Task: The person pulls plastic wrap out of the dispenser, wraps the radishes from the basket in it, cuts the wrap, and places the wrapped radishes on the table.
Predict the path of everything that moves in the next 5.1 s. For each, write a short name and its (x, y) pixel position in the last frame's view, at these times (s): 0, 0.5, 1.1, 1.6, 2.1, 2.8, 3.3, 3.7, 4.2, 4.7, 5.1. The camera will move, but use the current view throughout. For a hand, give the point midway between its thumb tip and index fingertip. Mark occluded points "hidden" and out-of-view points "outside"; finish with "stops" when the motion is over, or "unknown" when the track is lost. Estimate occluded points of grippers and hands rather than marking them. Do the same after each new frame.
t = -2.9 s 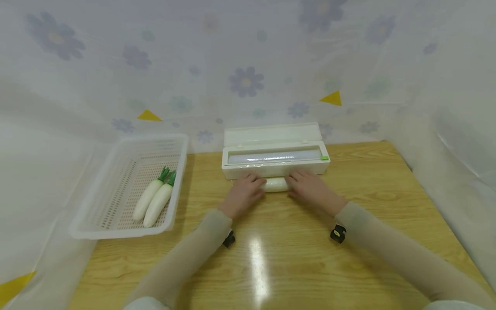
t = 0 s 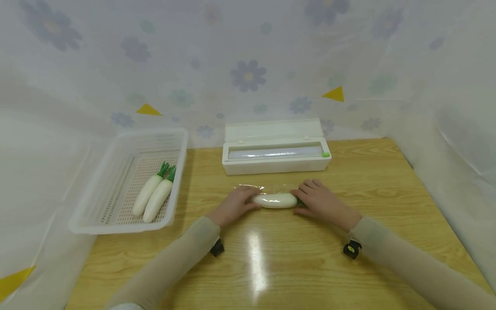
left hand: (264, 199) (264, 199) (264, 204) (266, 202) (263, 206) (262, 203) (262, 204) (262, 203) (260, 213) (263, 206) (262, 205)

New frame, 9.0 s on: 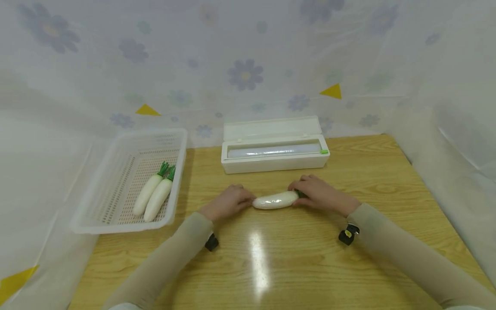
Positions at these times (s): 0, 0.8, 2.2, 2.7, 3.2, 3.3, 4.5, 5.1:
right hand: (293, 197) (292, 200) (292, 198) (304, 194) (309, 194) (311, 193) (309, 189) (308, 185)

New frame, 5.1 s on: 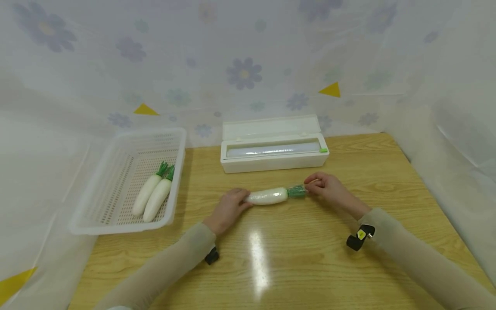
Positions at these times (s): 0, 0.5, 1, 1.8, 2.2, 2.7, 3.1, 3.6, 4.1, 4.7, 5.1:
white radish in plastic wrap: (274, 195) (274, 194) (276, 194) (273, 196) (275, 200) (277, 204) (279, 207) (281, 208) (286, 207) (290, 205) (311, 187)
left hand: (254, 200) (254, 199) (256, 196) (259, 205) (263, 209) (265, 205) (271, 210) (276, 208) (277, 207) (268, 205) (255, 200)
right hand: (308, 184) (308, 189) (308, 188) (305, 186) (308, 190) (306, 188) (300, 197) (290, 202) (288, 207) (294, 207) (315, 190)

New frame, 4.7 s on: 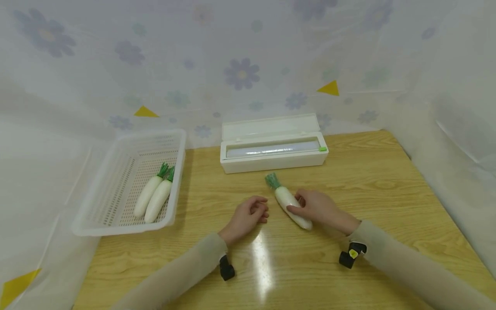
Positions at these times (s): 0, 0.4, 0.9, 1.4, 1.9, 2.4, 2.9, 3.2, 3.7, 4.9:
white radish in plastic wrap: (290, 204) (310, 186) (360, 158) (390, 152) stops
left hand: (269, 204) (255, 199) (243, 193) (239, 194) (238, 195) (239, 192) (237, 168) (234, 159) (235, 157) (233, 151)
right hand: (294, 206) (314, 189) (366, 159) (397, 151) (397, 153) (397, 145) (353, 140) (329, 146) (316, 152) (314, 144)

